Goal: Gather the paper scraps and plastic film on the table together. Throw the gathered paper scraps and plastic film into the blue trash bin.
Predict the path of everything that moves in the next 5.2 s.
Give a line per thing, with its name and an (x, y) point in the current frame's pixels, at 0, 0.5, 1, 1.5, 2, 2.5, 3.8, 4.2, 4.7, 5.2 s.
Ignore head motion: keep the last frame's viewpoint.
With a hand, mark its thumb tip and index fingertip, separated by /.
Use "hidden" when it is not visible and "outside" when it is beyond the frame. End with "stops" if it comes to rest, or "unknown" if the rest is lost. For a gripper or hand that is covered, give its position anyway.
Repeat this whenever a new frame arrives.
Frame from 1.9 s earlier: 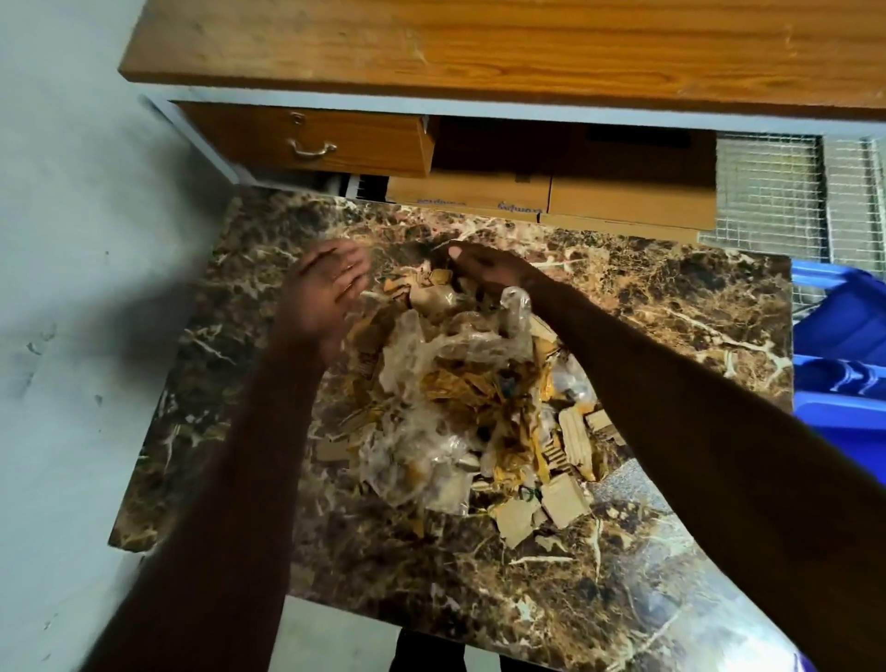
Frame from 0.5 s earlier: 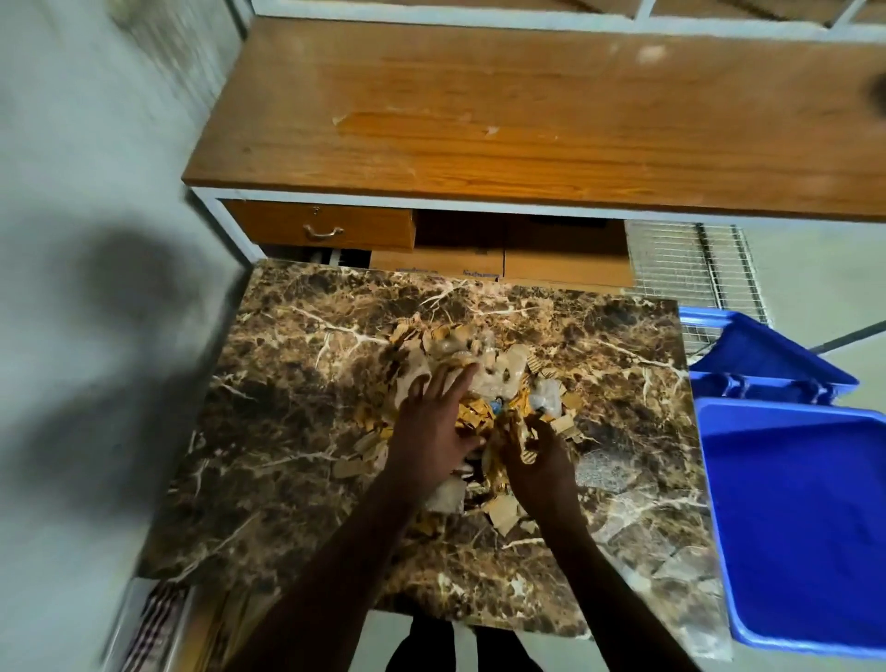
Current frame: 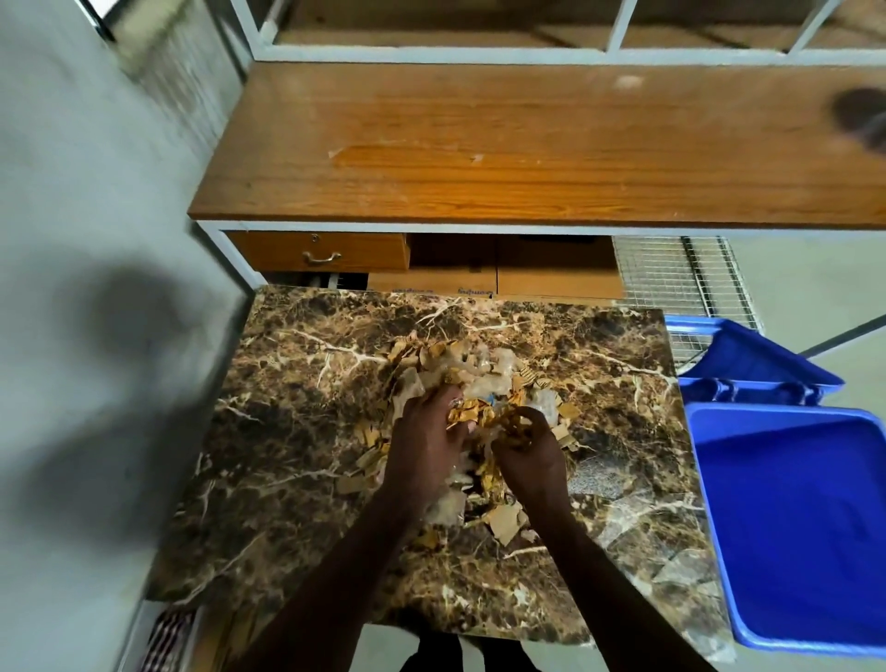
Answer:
wad of crumpled brown paper and film: (478, 405) (479, 386) (486, 371) (496, 387) (494, 391) (496, 384) (877, 452) outside outside outside
left hand: (471, 421)/(462, 387) (464, 375)/(452, 369) (464, 365)/(475, 383) (484, 377)/(495, 381) (480, 367)/(478, 371) (476, 362)/(482, 366) (864, 424)/(862, 408) outside (868, 497)/(874, 519) (872, 495)/(878, 514)
right hand: (495, 432)/(509, 410) (530, 392)/(508, 398) (560, 357)/(504, 370) (512, 371)/(537, 339) (518, 381)/(510, 360) (519, 363)/(515, 341) outside outside outside outside

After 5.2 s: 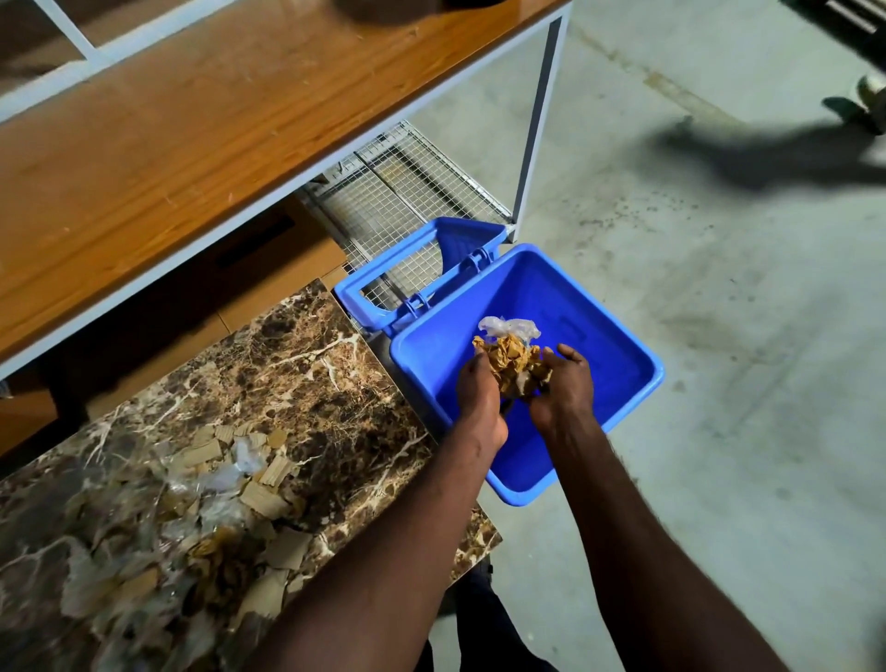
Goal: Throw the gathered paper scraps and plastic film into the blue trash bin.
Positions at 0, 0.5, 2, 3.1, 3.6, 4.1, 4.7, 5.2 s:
wad of crumpled brown paper and film: (509, 356) (506, 383) hidden hidden hidden hidden hidden hidden
wad of clear plastic film: (108, 575) (108, 575) (128, 556) (72, 586) (39, 580) (87, 565) (38, 562) (38, 567)
left hand: (482, 349)/(503, 356) (475, 352)/(485, 360) (93, 581)/(84, 563) (1, 620)/(18, 599) outside (50, 618)/(3, 576) outside outside
right hand: (541, 363)/(550, 351) (558, 347)/(552, 351) (115, 642)/(105, 548) (18, 605)/(5, 552) outside outside/(26, 528) (7, 551)/(7, 551) outside

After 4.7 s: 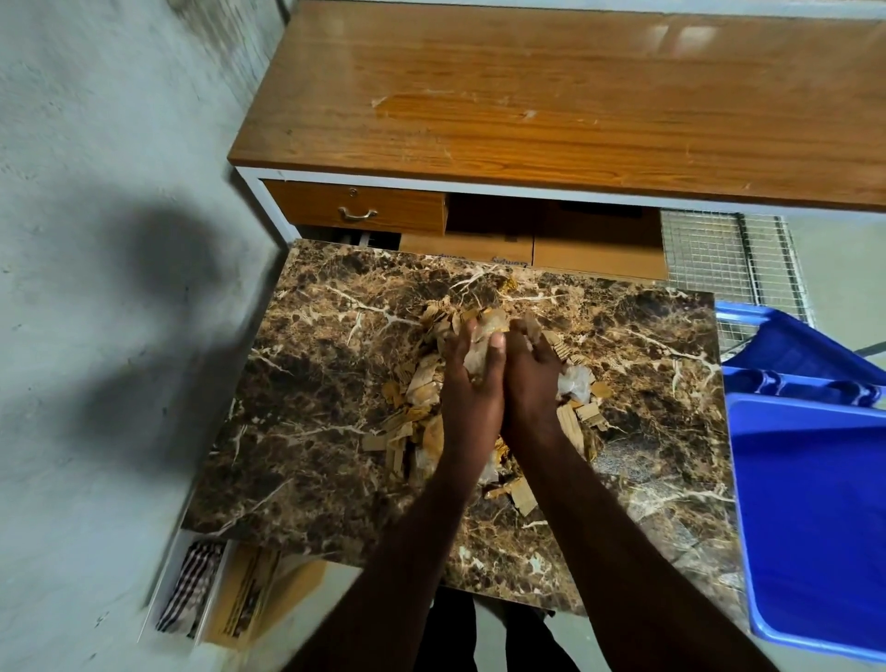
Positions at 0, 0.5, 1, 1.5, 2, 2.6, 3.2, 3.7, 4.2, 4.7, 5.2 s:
wad of clear plastic film: (486, 349) (480, 351) (492, 342) (496, 356) (498, 340) (523, 363) (653, 361) outside outside outside outside
left hand: (503, 335)/(479, 316) (475, 312)/(462, 312) (493, 314)/(494, 329) (489, 319)/(461, 295) (475, 324)/(502, 335) (521, 339)/(508, 305) (675, 330)/(674, 317) outside outside outside (879, 532)/outside
right hand: (509, 333)/(500, 331) (505, 340)/(487, 350) (528, 315)/(484, 321) (512, 342)/(508, 332) (536, 331)/(526, 317) (549, 325)/(562, 306) (695, 347)/(653, 348) outside outside outside outside

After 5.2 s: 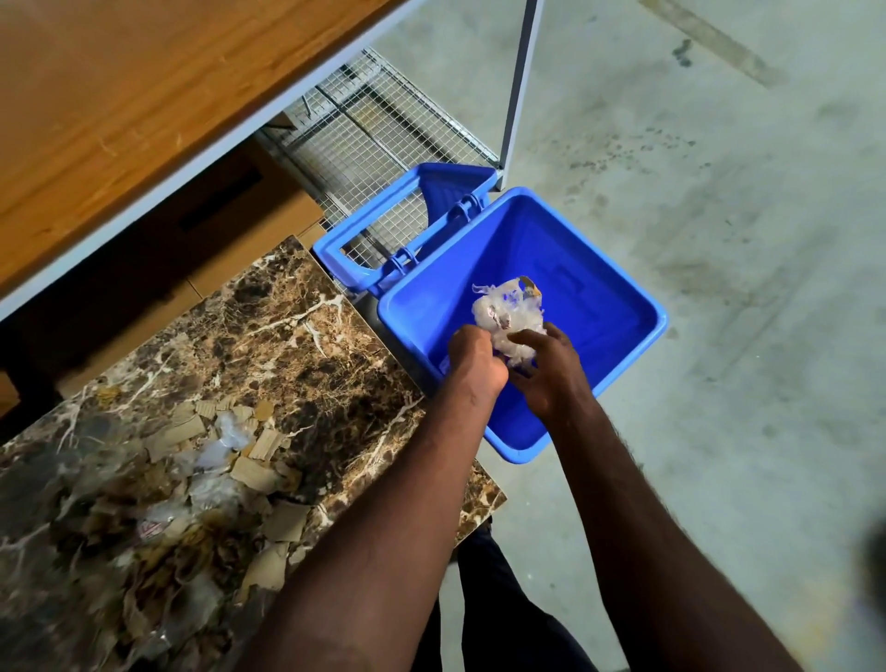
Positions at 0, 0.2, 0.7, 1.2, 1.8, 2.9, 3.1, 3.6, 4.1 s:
bunch of paper scraps and plastic film: hidden hidden (178, 598) (178, 598) (167, 594) (81, 591) (44, 596) outside (10, 603)
left hand: (491, 339)/(502, 327) (498, 340)/(504, 335) (443, 341)/(451, 332) (264, 425)/(264, 412) (121, 597)/(91, 588) (103, 623)/(92, 590) (57, 620)/(62, 590) outside (1, 627)/outside
right hand: (507, 339)/(524, 326) (515, 333)/(541, 324) (508, 334)/(512, 331) (282, 414)/(281, 404) (179, 589)/(168, 505) (82, 585)/(78, 557) (51, 594)/(25, 575) outside/(19, 567) (10, 600)/(50, 576)

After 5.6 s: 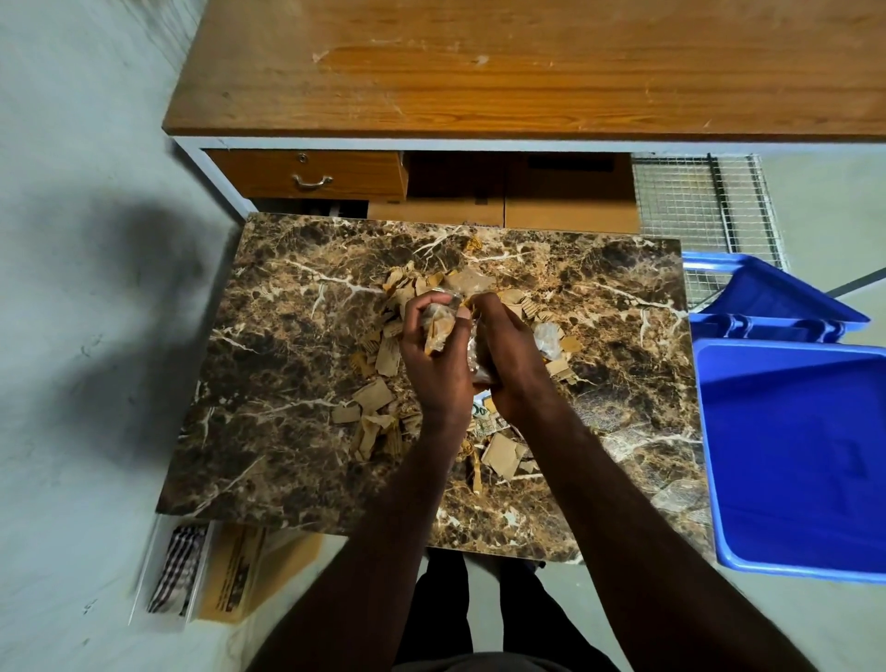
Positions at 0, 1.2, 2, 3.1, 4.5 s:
bunch of paper scraps and plastic film: (457, 333) (541, 321) (786, 369) outside hidden
left hand: (460, 316)/(451, 306) (521, 296)/(542, 278) (786, 323)/(800, 334) outside/(881, 472) (600, 347)/(591, 332)
right hand: (479, 302)/(468, 324) (556, 307)/(546, 283) (839, 359)/(791, 336) outside (621, 350)/(620, 346)

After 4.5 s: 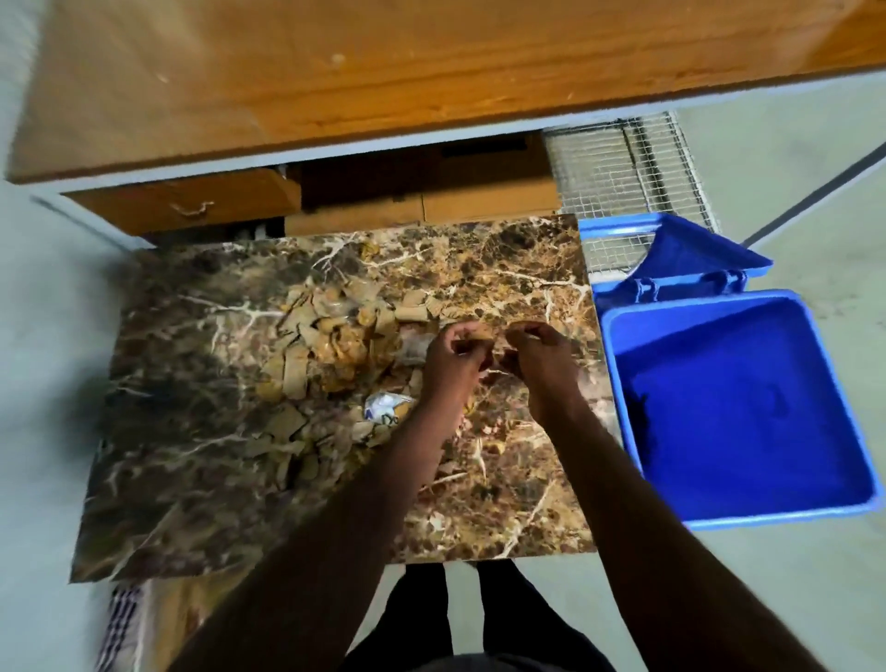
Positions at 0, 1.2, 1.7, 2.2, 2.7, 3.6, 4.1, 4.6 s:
small piece of whitish plastic film: (414, 346) (383, 335) (346, 324) (332, 311) (345, 298) (361, 303) (343, 295) (333, 305)
left hand: (486, 340)/(478, 326) (350, 321)/(349, 317) (346, 307)/(318, 319) (310, 311)/(305, 293) (316, 298)/(331, 274) (347, 293)/(354, 302) (318, 272)/(307, 276) (301, 277)/(310, 282)
right hand: (508, 340)/(507, 336) (360, 317)/(373, 330) (353, 319)/(350, 321) (334, 328)/(340, 319) (365, 290)/(395, 253) (347, 303)/(340, 290) (347, 287)/(346, 274) (355, 266)/(360, 249)

